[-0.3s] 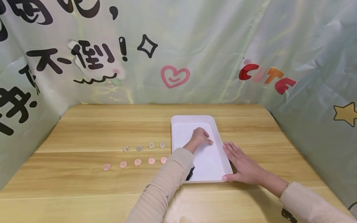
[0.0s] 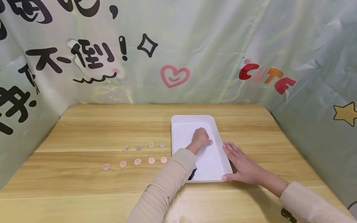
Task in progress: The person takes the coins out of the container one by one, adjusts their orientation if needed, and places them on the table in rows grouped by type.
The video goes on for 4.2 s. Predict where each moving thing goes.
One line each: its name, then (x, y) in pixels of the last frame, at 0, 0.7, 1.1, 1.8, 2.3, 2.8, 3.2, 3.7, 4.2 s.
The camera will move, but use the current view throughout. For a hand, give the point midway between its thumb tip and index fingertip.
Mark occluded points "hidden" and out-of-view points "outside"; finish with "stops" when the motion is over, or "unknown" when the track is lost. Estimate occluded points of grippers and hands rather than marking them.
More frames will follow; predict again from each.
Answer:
silver coin: (210, 142) (211, 141) (213, 140) (207, 130) (196, 130) (180, 131) (165, 133) (151, 137) (129, 141)
left hand: (213, 142) (213, 142) (213, 138) (209, 130) (197, 130) (180, 132) (165, 135) (149, 138) (128, 142)

